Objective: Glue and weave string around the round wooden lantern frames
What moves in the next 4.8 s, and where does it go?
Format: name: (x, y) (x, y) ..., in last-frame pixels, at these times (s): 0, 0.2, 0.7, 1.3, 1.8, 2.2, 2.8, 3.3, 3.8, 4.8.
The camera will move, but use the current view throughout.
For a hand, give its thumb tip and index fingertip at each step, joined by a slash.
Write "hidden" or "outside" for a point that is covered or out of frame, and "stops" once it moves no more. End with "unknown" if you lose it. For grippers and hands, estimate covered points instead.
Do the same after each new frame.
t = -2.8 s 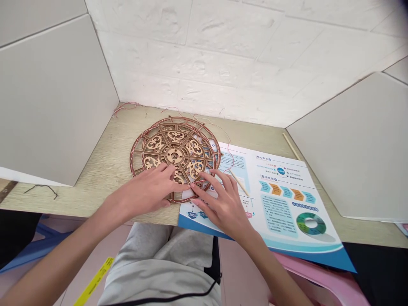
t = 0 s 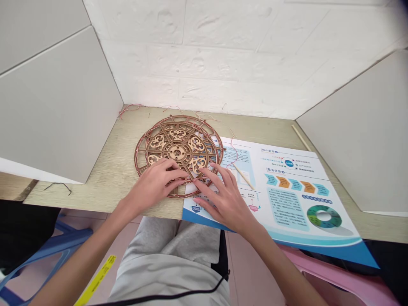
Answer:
left hand: (182, 180)/(187, 178) (182, 181)/(188, 182) (175, 179)/(177, 177) (179, 174)/(176, 178) (178, 175)/(177, 180) (176, 175)/(175, 180) (177, 177)/(177, 181) (177, 177)/(177, 180) (178, 179)/(179, 178) (180, 196)/(177, 178)
right hand: (195, 197)/(193, 183) (195, 198)/(194, 182) (190, 187)/(192, 178) (191, 182)/(191, 176) (193, 185)/(187, 173) (186, 193)/(186, 177) (187, 191)/(185, 178) (187, 191)/(184, 180) (186, 192)/(185, 182) (183, 190)/(184, 178)

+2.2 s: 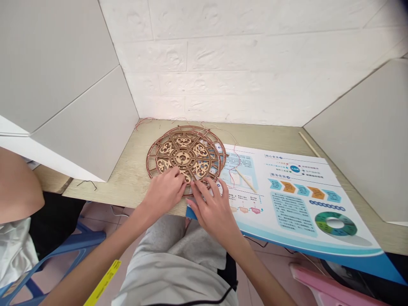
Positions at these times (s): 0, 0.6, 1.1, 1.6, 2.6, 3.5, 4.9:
left hand: (182, 182)/(181, 187) (182, 184)/(182, 187) (182, 184)/(183, 187) (183, 185)/(184, 185) (184, 201)/(182, 184) (181, 197)/(183, 184) (181, 182)/(182, 185)

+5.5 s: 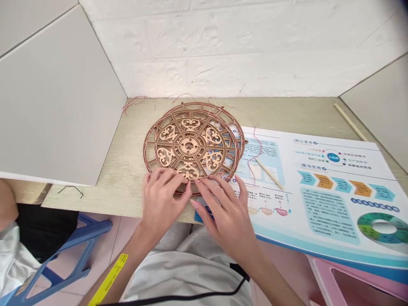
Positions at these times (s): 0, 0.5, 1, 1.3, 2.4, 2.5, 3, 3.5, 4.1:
left hand: (186, 180)/(186, 186) (185, 181)/(187, 177) (182, 182)/(188, 175) (182, 183)/(187, 178) (184, 182)/(188, 180) (184, 182)/(187, 181) (183, 181)/(188, 180) (183, 180)/(188, 181) (176, 189)/(181, 178)

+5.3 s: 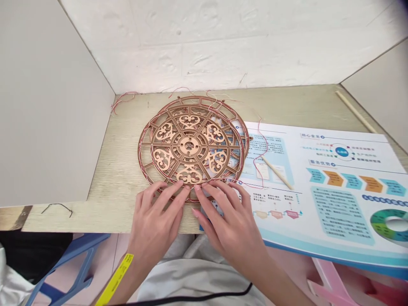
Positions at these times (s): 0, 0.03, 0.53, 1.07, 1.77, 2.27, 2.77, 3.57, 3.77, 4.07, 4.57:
red and white string: (224, 179) (225, 180) (225, 180) (194, 184) (193, 185) (190, 184) (205, 184) (216, 180) (217, 181) (194, 184) (206, 179)
right hand: (198, 206)/(194, 189) (198, 206)/(194, 189) (199, 207)/(195, 192) (201, 180)/(200, 189) (193, 180)/(200, 189) (197, 176)/(208, 187) (191, 175)/(198, 183) (194, 181)/(209, 168) (194, 183)/(209, 173) (194, 183)/(210, 177) (204, 192)/(198, 184)

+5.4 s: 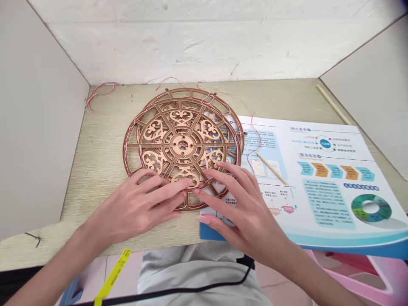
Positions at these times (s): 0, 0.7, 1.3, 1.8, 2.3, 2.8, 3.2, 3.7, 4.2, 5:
round carved wooden lantern frame: (182, 145) (183, 145) (182, 145) (182, 145) (181, 146) (182, 146) (182, 145) (182, 153) stops
red and white string: (209, 183) (218, 178) (225, 179) (224, 178) (219, 177) (208, 182) (207, 183) (204, 196) (208, 196) (208, 197)
left hand: (179, 207)/(186, 198) (175, 204)/(186, 199) (178, 206)/(187, 199) (179, 205)/(186, 197) (178, 208)/(185, 199) (178, 208)/(186, 198) (179, 208)/(186, 197) (173, 214)/(184, 208) (175, 218)/(184, 210) (177, 221)/(185, 212)
right hand: (201, 213)/(196, 196) (218, 201)/(209, 182) (224, 201)/(211, 180) (223, 208)/(212, 185) (220, 209)/(213, 186) (202, 221)/(193, 191) (199, 219)/(193, 194) (190, 227)/(188, 202) (201, 211)/(184, 203) (194, 222)/(188, 204)

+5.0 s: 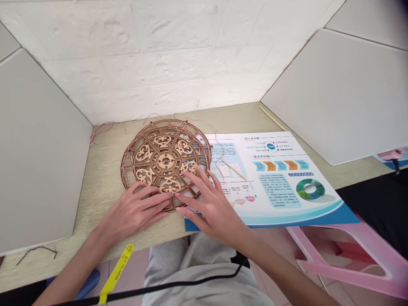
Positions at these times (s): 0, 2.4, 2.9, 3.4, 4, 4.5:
pink hot glue gun: (390, 156) (398, 142) outside (359, 182) (228, 173) (233, 193)
red and white string: (187, 187) hidden hidden (201, 180) (194, 183) (189, 185)
right hand: (180, 207)/(175, 196) (406, 131)/(399, 134) outside unknown

